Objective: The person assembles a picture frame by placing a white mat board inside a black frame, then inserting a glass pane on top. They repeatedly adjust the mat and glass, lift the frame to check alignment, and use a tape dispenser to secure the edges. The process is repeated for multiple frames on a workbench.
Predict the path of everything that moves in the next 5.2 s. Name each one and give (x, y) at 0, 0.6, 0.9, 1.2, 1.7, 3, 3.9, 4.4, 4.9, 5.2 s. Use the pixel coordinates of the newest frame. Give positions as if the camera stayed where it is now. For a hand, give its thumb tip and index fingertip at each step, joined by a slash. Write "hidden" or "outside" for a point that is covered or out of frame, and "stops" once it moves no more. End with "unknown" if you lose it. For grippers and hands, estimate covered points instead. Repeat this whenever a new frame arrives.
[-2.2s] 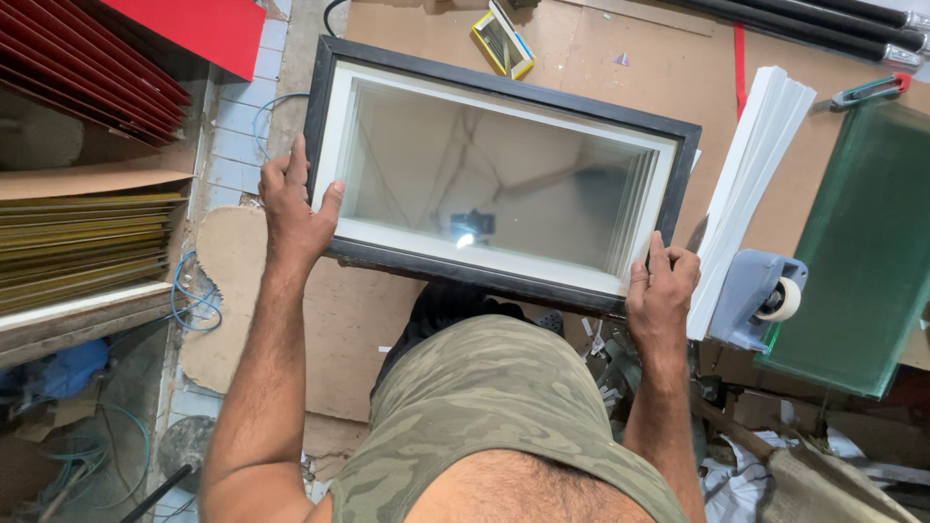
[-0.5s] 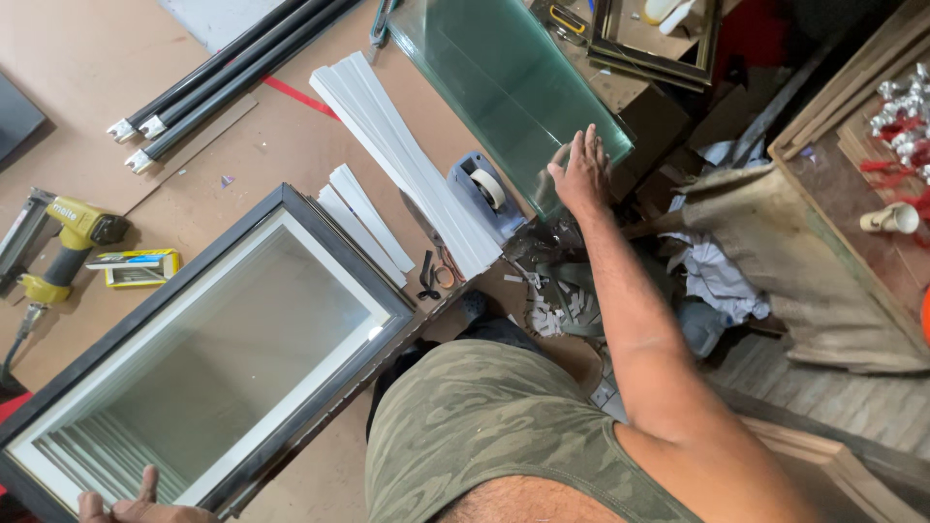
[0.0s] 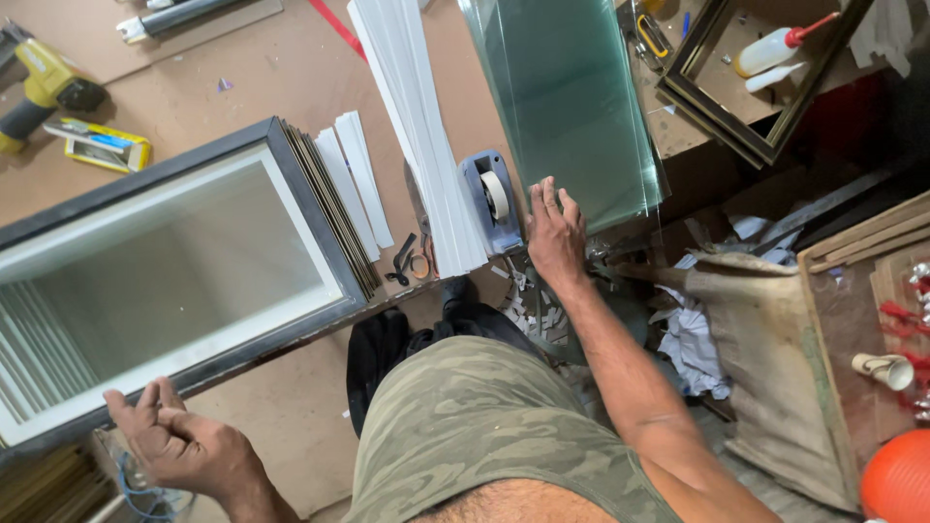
black picture frame with glass: (153, 283) (153, 283) (153, 283) (153, 283) (153, 283) (153, 283) (153, 283) (153, 283) (169, 265) (158, 274)
long white mat strip: hidden hidden (282, 243) (180, 347) (154, 374) stops
long white mat strip: hidden hidden hidden hidden hidden (420, 147) (42, 323) (57, 225) (66, 212) (70, 229)
left hand: (159, 415)/(156, 386) (215, 366)/(198, 340) (304, 367)/(277, 335) (89, 405)/(68, 397) (19, 450)/(11, 441) outside outside outside outside outside
right hand: (529, 214)/(540, 181) (471, 269)/(462, 262) (367, 333)/(350, 336) (316, 281)/(317, 256) (314, 315)/(295, 301) (434, 268)/(453, 256) (202, 235)/(196, 204) (219, 143)/(236, 124) (227, 122)/(249, 124) (272, 143)/(279, 170)

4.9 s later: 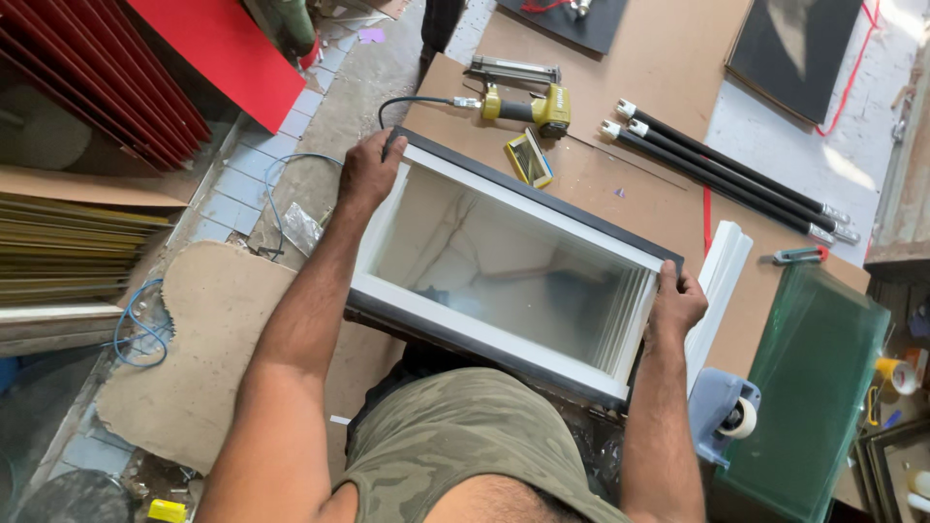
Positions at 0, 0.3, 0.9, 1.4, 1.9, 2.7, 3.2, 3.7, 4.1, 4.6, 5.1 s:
black picture frame with glass: (511, 269) (503, 269) (475, 267) stops
short white mat strip: hidden hidden hidden (662, 330) (660, 333) (639, 333) stops
left hand: (409, 132)/(398, 122) (384, 146)/(396, 158) (335, 199)/(363, 220) (320, 223)/(348, 242) (294, 207)/(306, 182) (630, 346)/(644, 329) (635, 360)/(650, 331) (634, 360)/(646, 330) (628, 355)/(642, 325) (611, 372)/(633, 323) (599, 386)/(634, 325)
right hand: (670, 254)/(665, 259) (706, 298)/(650, 294) (711, 360)/(648, 339) (636, 352)/(650, 368) (665, 371)/(660, 375) (627, 374)/(640, 369) (627, 376)/(645, 391) (733, 455)/(732, 461) (736, 454)/(725, 454) (718, 464)/(717, 466) (640, 403)/(653, 382)

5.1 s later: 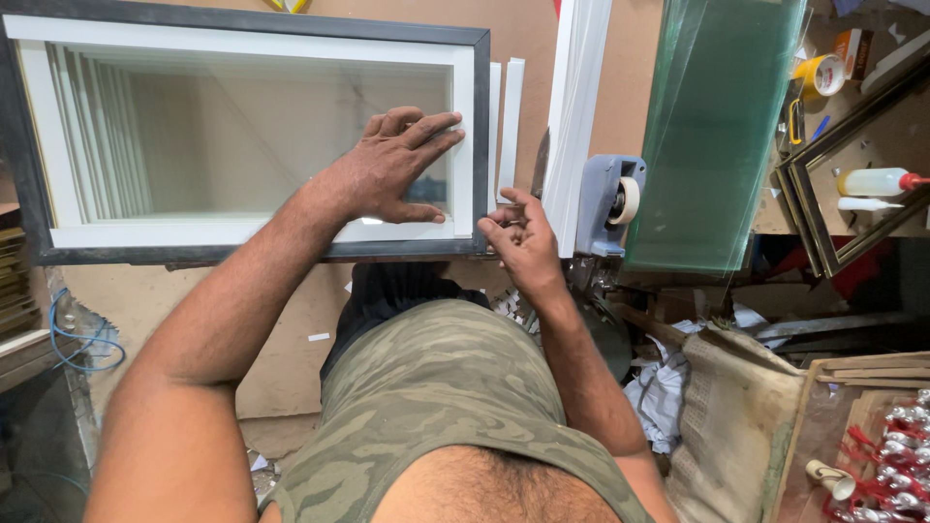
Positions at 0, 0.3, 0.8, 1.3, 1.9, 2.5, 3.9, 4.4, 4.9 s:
left hand: (437, 227)/(454, 137) (436, 233)/(453, 138) (439, 236)/(456, 140) (437, 231)/(457, 137) (435, 233)/(456, 138) (440, 235)/(462, 138) (463, 145)/(461, 137) (461, 158)/(446, 98) (460, 154)/(452, 84)
right hand: (486, 228)/(504, 196) (465, 229)/(496, 187) (476, 221)/(502, 187) (450, 228)/(452, 194) (452, 236)/(481, 201) (564, 208)/(583, 210) (617, 257)/(619, 257) (614, 262)/(612, 274) (582, 257)/(581, 263)

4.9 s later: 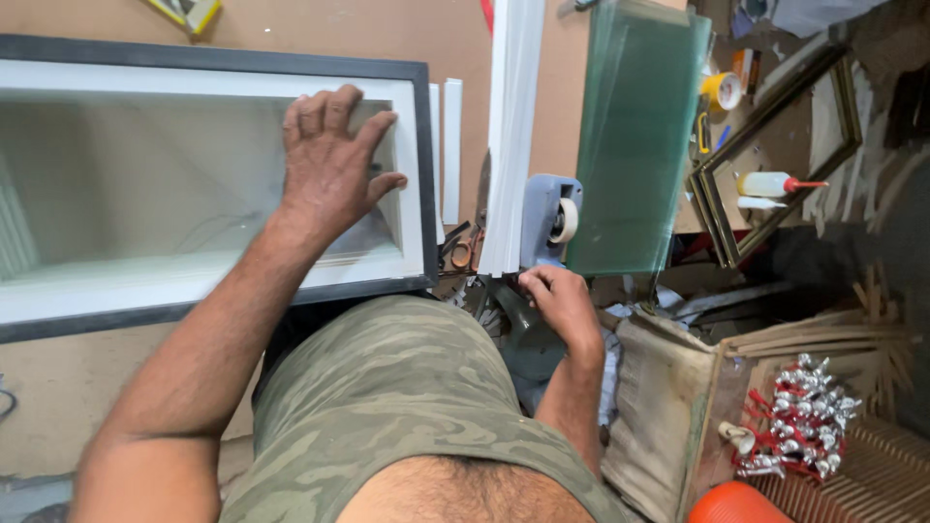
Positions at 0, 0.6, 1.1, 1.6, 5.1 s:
right hand: (523, 277)/(523, 282) (388, 75)/(388, 6) (368, 73)/(362, 0) (427, 98)/(384, 79) (546, 305)/(534, 320)

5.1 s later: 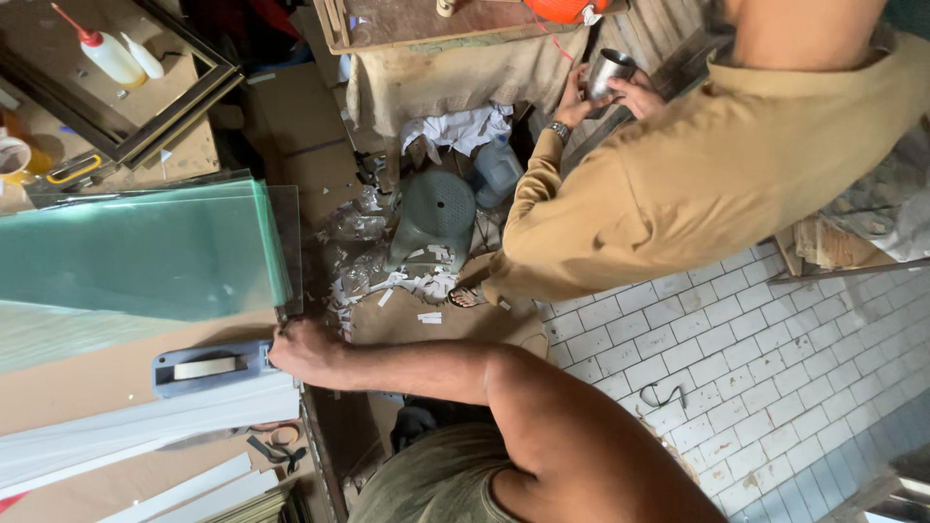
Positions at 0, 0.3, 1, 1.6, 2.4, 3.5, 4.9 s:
right hand: (293, 337)/(311, 348) outside outside outside outside outside (262, 506)/(262, 474)

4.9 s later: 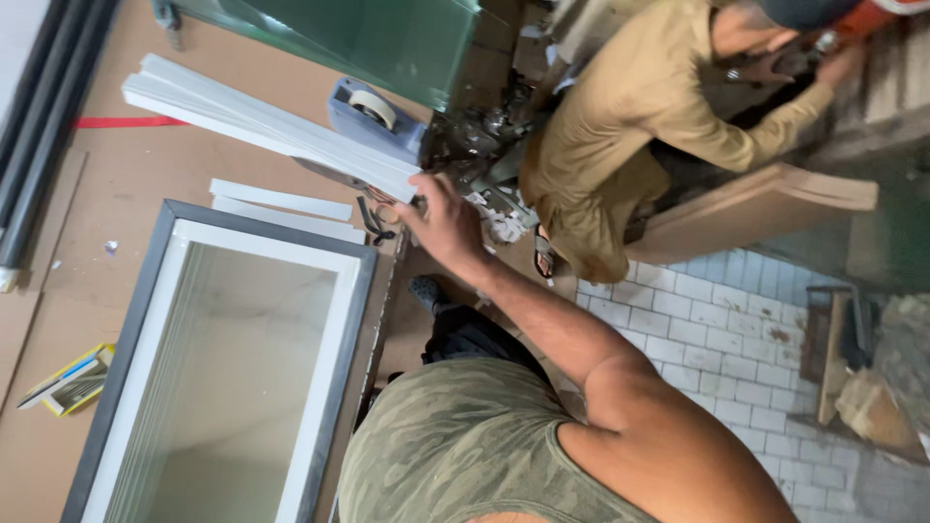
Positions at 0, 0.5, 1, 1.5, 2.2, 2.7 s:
right hand: (395, 205)/(410, 180) (395, 120)/(404, 123) (418, 129)/(422, 130) (435, 144)/(449, 132) outside outside

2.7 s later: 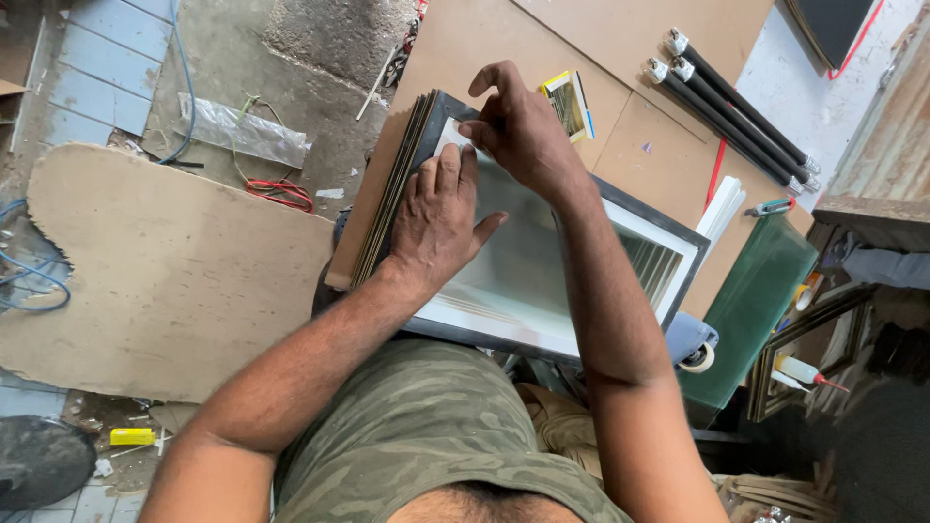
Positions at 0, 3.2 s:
right hand: (461, 125)/(479, 87) outside

